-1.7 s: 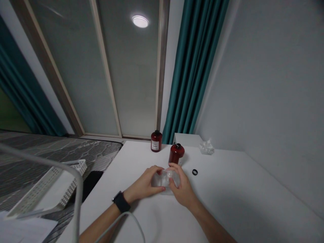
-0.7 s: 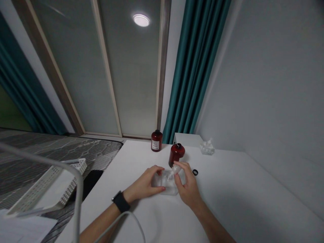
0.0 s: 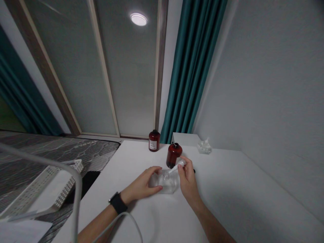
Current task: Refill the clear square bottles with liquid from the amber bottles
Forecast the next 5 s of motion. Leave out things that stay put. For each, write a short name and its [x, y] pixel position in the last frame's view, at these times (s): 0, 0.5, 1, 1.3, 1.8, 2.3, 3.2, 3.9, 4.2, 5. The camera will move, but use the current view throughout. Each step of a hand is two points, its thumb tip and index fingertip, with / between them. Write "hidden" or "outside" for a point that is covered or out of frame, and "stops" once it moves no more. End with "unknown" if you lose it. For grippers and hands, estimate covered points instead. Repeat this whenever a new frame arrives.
clear square bottle: [164, 181] [164, 181] [164, 181] [164, 181] [164, 181] [164, 181] [159, 173] [161, 177] stops
white pump cap with tube: [180, 165] [179, 165] [179, 165] [179, 165] [180, 165] [179, 165] [174, 174] [193, 172] [191, 170] [186, 175]
left hand: [160, 188]/[162, 169] [160, 188]/[162, 169] [160, 188]/[162, 169] [160, 188]/[162, 169] [160, 188]/[162, 170] [161, 191]/[162, 169] [157, 177]/[155, 162] [159, 183]/[159, 166] stops
right hand: [179, 164]/[180, 157] [180, 164]/[180, 156] [179, 163]/[179, 156] [180, 164]/[180, 155] [182, 162]/[181, 154] [179, 164]/[179, 155] [170, 175]/[168, 170] [188, 172]/[185, 169] [189, 173]/[188, 166] [188, 181]/[183, 172]

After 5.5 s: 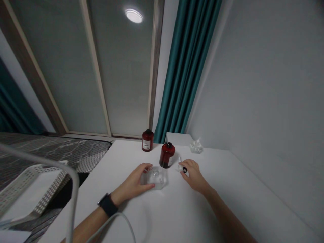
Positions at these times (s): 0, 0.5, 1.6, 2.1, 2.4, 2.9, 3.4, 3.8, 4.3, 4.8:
white pump cap with tube: [180, 167] [180, 161] stops
amber bottle: [167, 155] [167, 155] [167, 155] [167, 155] [168, 156] [168, 158] [170, 167] [170, 168] [172, 173] [172, 173]
right hand: [182, 172]/[177, 165] [182, 165]/[178, 159] [181, 167]/[179, 157] [178, 162]/[178, 152] [167, 156]/[173, 144] [165, 160]/[170, 146] [169, 172]/[172, 154] [165, 172]/[173, 156] [166, 177]/[171, 159] [168, 176]/[174, 159]

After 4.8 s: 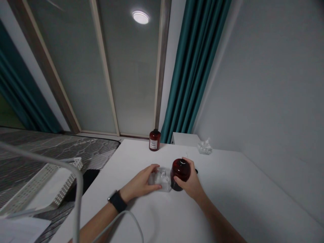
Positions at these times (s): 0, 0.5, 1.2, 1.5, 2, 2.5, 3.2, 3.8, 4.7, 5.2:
clear square bottle: [161, 179] [161, 179] [162, 178] [162, 178] [163, 183] [163, 183] [163, 183] [164, 183] [166, 186] [166, 184]
amber bottle: [180, 173] [180, 172] [181, 173] [181, 173] [183, 182] [182, 183] [182, 183] [181, 182] [183, 181] [184, 183]
left hand: [160, 187]/[160, 168] [161, 190]/[160, 168] [160, 188]/[159, 170] [159, 187]/[159, 169] [161, 194]/[161, 174] [162, 194]/[161, 175] [163, 195]/[163, 174] [161, 195]/[161, 175] [164, 199]/[163, 178] [163, 197]/[165, 173]
right hand: [176, 176]/[182, 159] [175, 176]/[182, 159] [175, 177]/[180, 160] [177, 178]/[177, 162] [182, 190]/[173, 172] [183, 192]/[171, 175] [184, 194]/[169, 176] [184, 193]/[169, 176] [185, 193]/[169, 174] [187, 195]/[169, 177]

